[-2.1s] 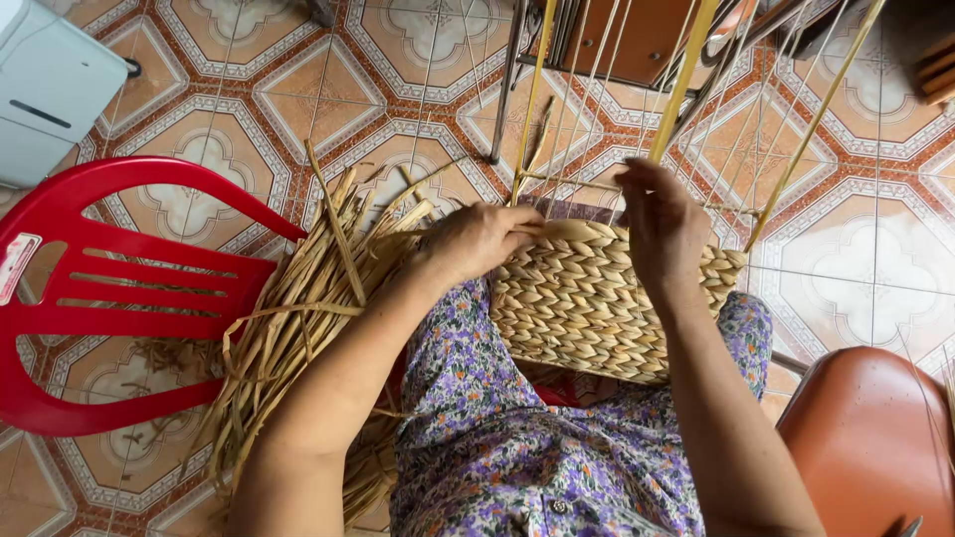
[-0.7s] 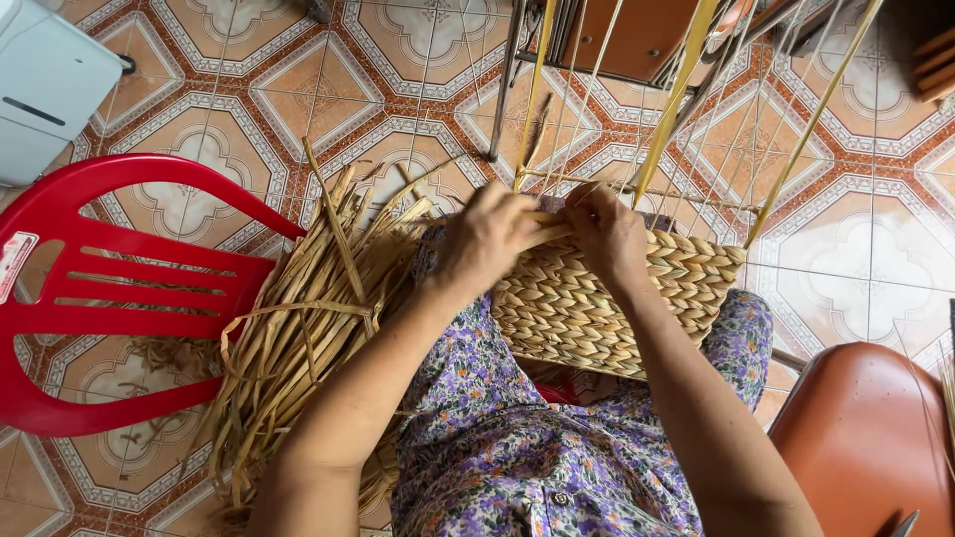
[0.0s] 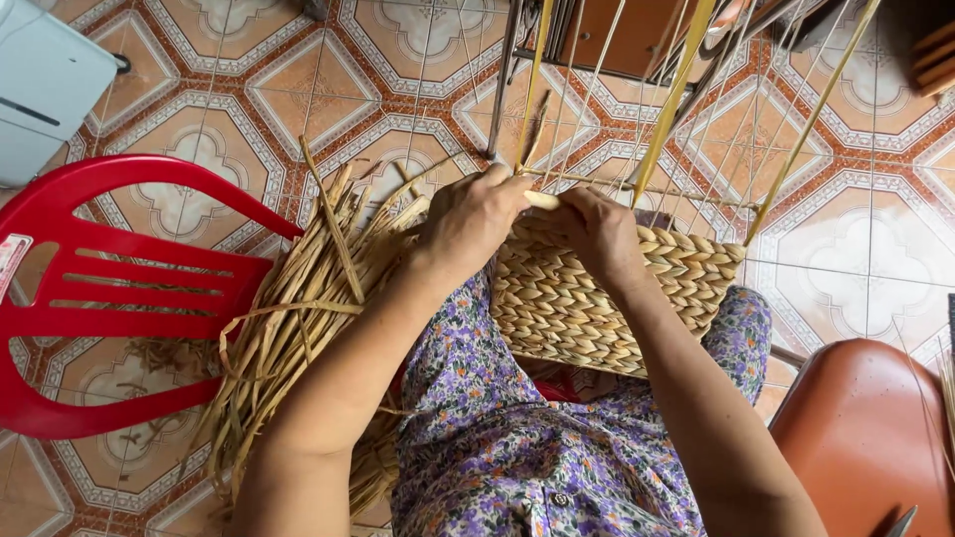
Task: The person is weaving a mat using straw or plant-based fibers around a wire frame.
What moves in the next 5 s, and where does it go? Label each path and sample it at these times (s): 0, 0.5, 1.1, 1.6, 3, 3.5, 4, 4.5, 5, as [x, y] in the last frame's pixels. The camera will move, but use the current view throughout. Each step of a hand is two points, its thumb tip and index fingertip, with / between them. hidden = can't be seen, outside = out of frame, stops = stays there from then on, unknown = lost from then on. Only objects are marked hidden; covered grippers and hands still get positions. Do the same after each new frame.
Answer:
left hand: [526, 198]/[528, 183] [535, 200]/[536, 208] [550, 217]/[534, 222] [540, 195]/[536, 206] [514, 226]/[521, 202] [526, 195]/[528, 186] [505, 168]/[523, 186] [495, 217]/[486, 216] [475, 209]/[473, 207]
right hand: [562, 210]/[562, 204] [562, 209]/[562, 210] [569, 201]/[575, 194] [572, 200]/[575, 192] [572, 201]/[560, 187] [548, 204]/[550, 193] [551, 199]/[550, 190] [545, 193]/[544, 195] [507, 228]/[507, 207]

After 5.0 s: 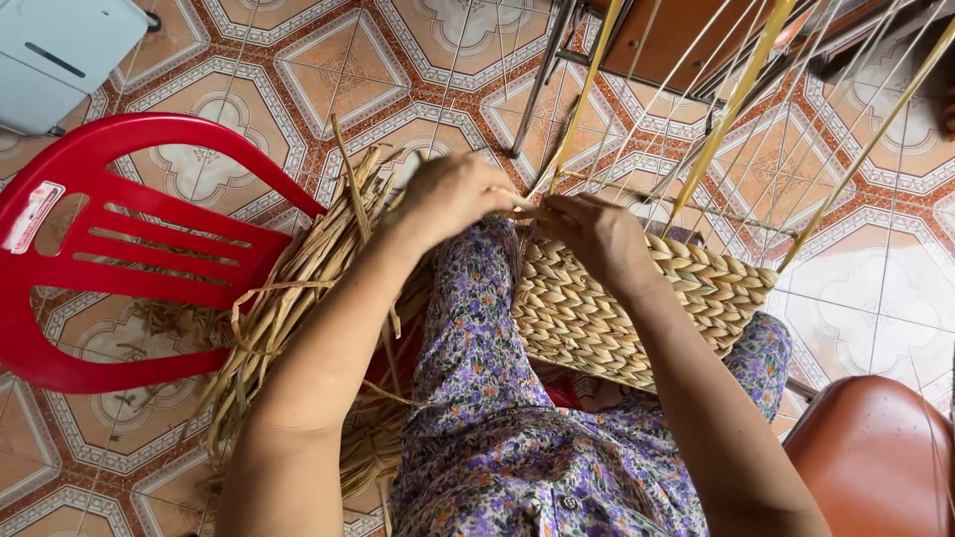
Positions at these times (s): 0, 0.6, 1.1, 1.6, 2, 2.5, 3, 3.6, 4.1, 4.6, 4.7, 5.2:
woven straw mat on wire frame: [637, 301] [643, 301] [635, 302] [612, 317] [614, 329] [637, 287] [639, 304] stops
left hand: [512, 204]/[509, 201] [538, 228]/[535, 218] [547, 198]/[556, 196] [492, 203]/[494, 206] [430, 196]/[438, 186] [539, 240]/[530, 226] [533, 207]/[534, 199] [546, 200]/[568, 214] [548, 205]/[544, 191] [554, 212]/[560, 205] [551, 208]/[556, 197] [559, 203]/[558, 190]
right hand: [542, 226]/[544, 206] [566, 212]/[566, 190] [538, 231]/[548, 206] [555, 248]/[546, 242] [497, 238]/[494, 212] [505, 173]/[511, 160] [574, 181]/[570, 177] [566, 198]/[590, 188] [573, 224]/[571, 219] [570, 242]/[569, 240] [572, 242]/[572, 234] [563, 235]/[569, 225]

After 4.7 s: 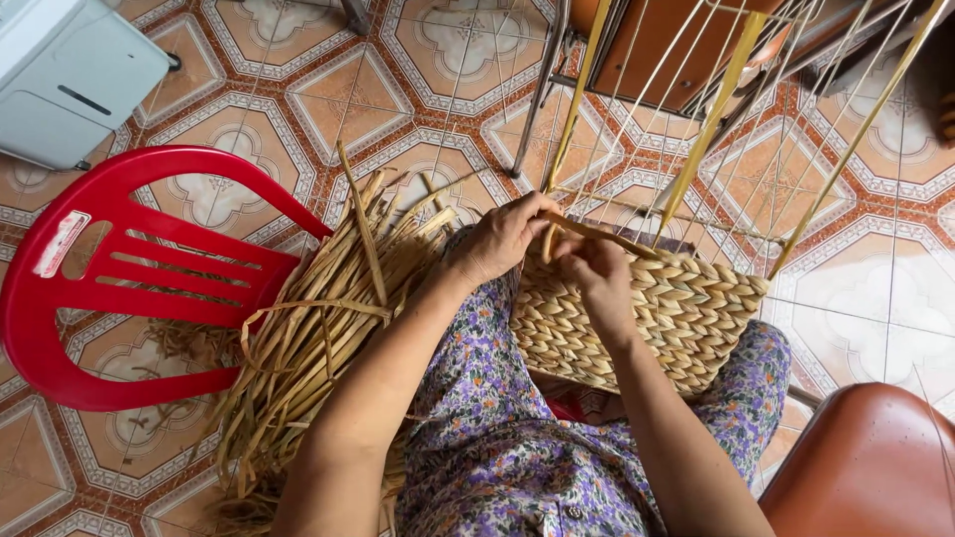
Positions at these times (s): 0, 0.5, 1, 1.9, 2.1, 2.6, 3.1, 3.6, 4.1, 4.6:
dried straw strand: hidden hidden hidden hidden hidden hidden hidden hidden [349, 198] [338, 288]
left hand: [549, 222]/[554, 212] [557, 218]/[556, 205] [561, 210]/[556, 206] [570, 202]/[577, 209] [572, 195]/[575, 202] [576, 222]/[577, 223] [575, 217]/[580, 215] [553, 213]/[562, 213] [408, 206]/[376, 191] [312, 221]/[317, 223]
right hand: [570, 255]/[570, 247] [561, 248]/[567, 238] [583, 271]/[568, 265] [620, 250]/[631, 248] [564, 273]/[570, 242] [604, 214]/[602, 202] [610, 239]/[624, 228] [622, 241]/[631, 237] stops

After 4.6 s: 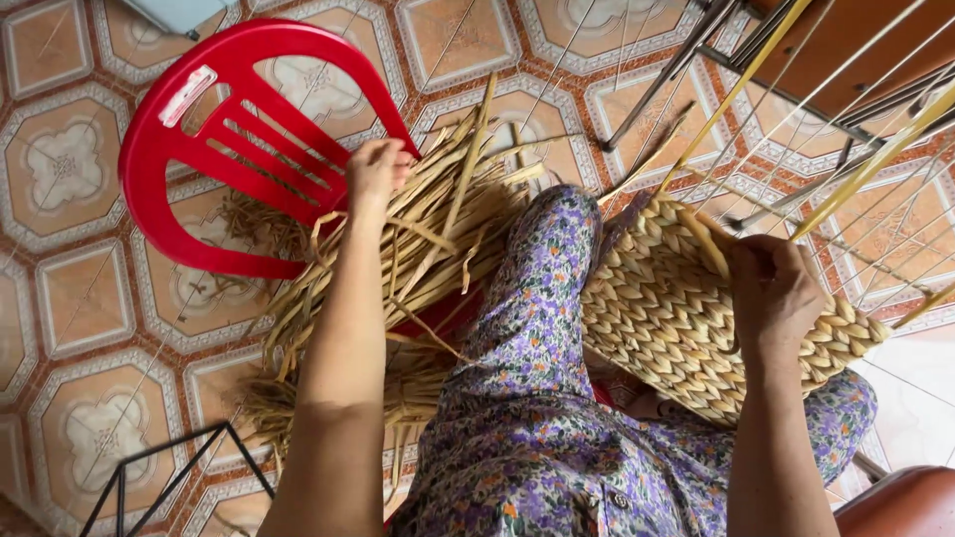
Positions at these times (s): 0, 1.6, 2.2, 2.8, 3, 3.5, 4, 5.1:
woven straw mat on wire frame: [713, 316] [732, 325] [732, 320] [728, 328] [724, 326] [723, 326] [731, 329] [722, 333]
dried straw strand: [410, 224] hidden [828, 335] [844, 357] [857, 372] [766, 313] [750, 312] outside
left hand: [402, 150]/[406, 153] [696, 222]/[693, 213] [674, 226]/[688, 211] [708, 208]/[711, 202] [706, 229]/[713, 222] [700, 209]/[706, 216] [710, 204]/[702, 196] [729, 225]/[729, 224]

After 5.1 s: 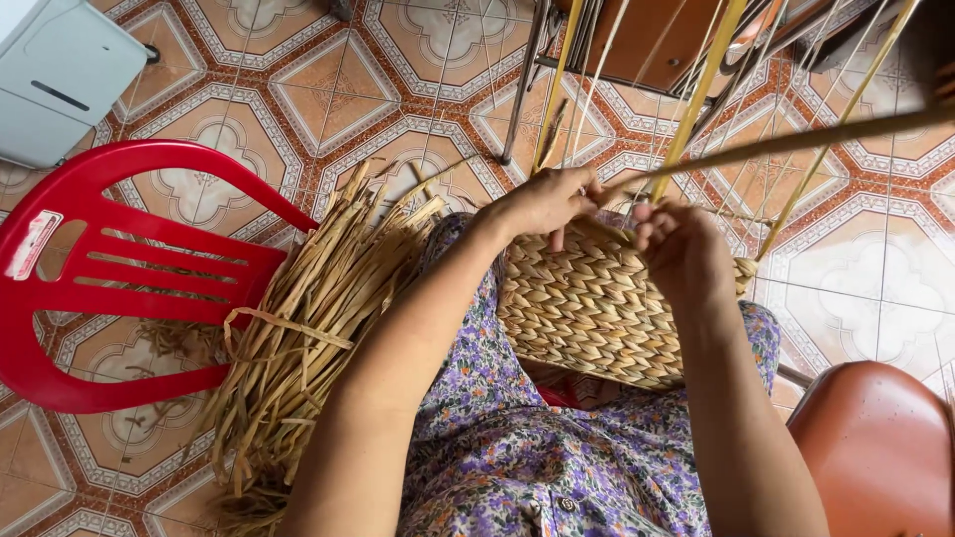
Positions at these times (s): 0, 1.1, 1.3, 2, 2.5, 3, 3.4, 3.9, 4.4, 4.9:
woven straw mat on wire frame: [619, 301] [619, 300] [624, 296] [621, 303] [621, 293] [619, 278] [610, 279] stops
dried straw strand: [761, 148] [733, 279] [673, 241] [660, 281] [656, 247] [665, 261] [655, 262] [693, 307] stops
thin dried straw strand: hidden hidden hidden hidden hidden [291, 314] [244, 248] [540, 280] [539, 323] [517, 346]
long dried straw strand: hidden hidden hidden hidden hidden hidden hidden hidden [282, 281] [343, 198]
left hand: [594, 204]/[596, 203] [612, 210]/[617, 210] [620, 217]/[612, 216] [611, 212]/[617, 219] [588, 209]/[592, 189] [305, 309]/[329, 289] [246, 251]/[253, 251] [514, 281]/[519, 278] [299, 301]/[295, 302] [312, 266]/[320, 268]
right hand: [678, 202]/[663, 202] [627, 231]/[639, 228] [675, 182]/[680, 182] [637, 233]/[649, 214] [653, 230]/[662, 230] [675, 235]/[672, 234] [658, 233]/[659, 228] [582, 271]/[581, 267] [635, 257]/[624, 249] [564, 271]/[559, 268]

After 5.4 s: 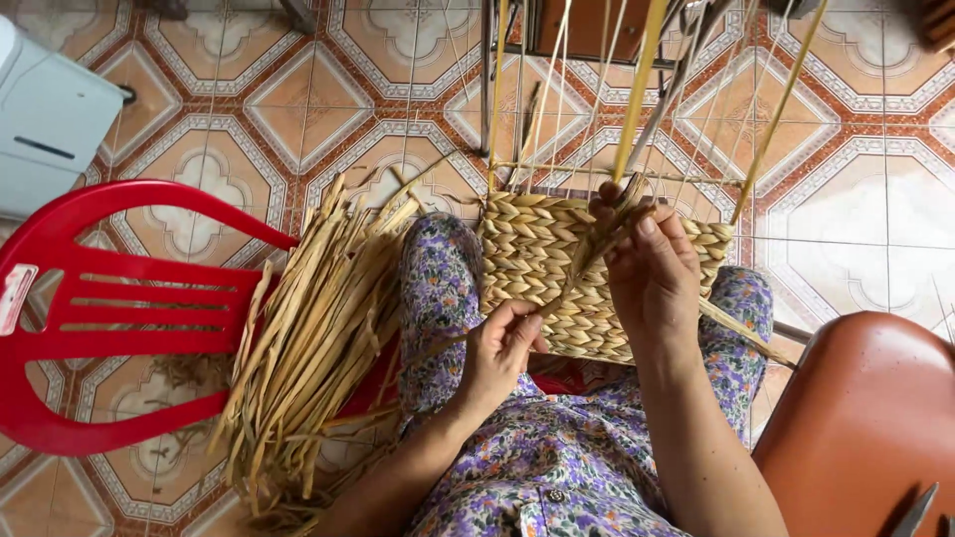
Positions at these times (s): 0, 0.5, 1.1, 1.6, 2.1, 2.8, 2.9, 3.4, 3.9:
dried straw strand: [707, 309] [707, 309] [707, 309] [665, 274] [645, 267] [761, 284] [783, 242] [760, 92] [658, 55]
thin dried straw strand: [564, 298] [595, 296] [832, 308] [787, 311] [751, 283] [769, 291] [776, 276] [730, 279] [731, 281]
long dried straw strand: [600, 239] [631, 266] [855, 322] [772, 288] [774, 298] [807, 309] [802, 280] [722, 263] [717, 271]
left hand: [536, 319]/[542, 321] [549, 325]/[553, 327] [577, 312]/[583, 305] [603, 205]/[600, 185] [591, 223]/[588, 215] [603, 200]/[610, 192] [614, 213]/[620, 203] [611, 217]/[599, 202] [603, 205]/[606, 211]
right hand: [649, 222]/[645, 218] [685, 228]/[687, 230] [831, 225]/[824, 228] [647, 214]/[650, 202] [606, 209]/[618, 194] [635, 229]/[644, 223] [644, 206]/[655, 201] [631, 215]/[626, 205] [628, 200]/[643, 190]

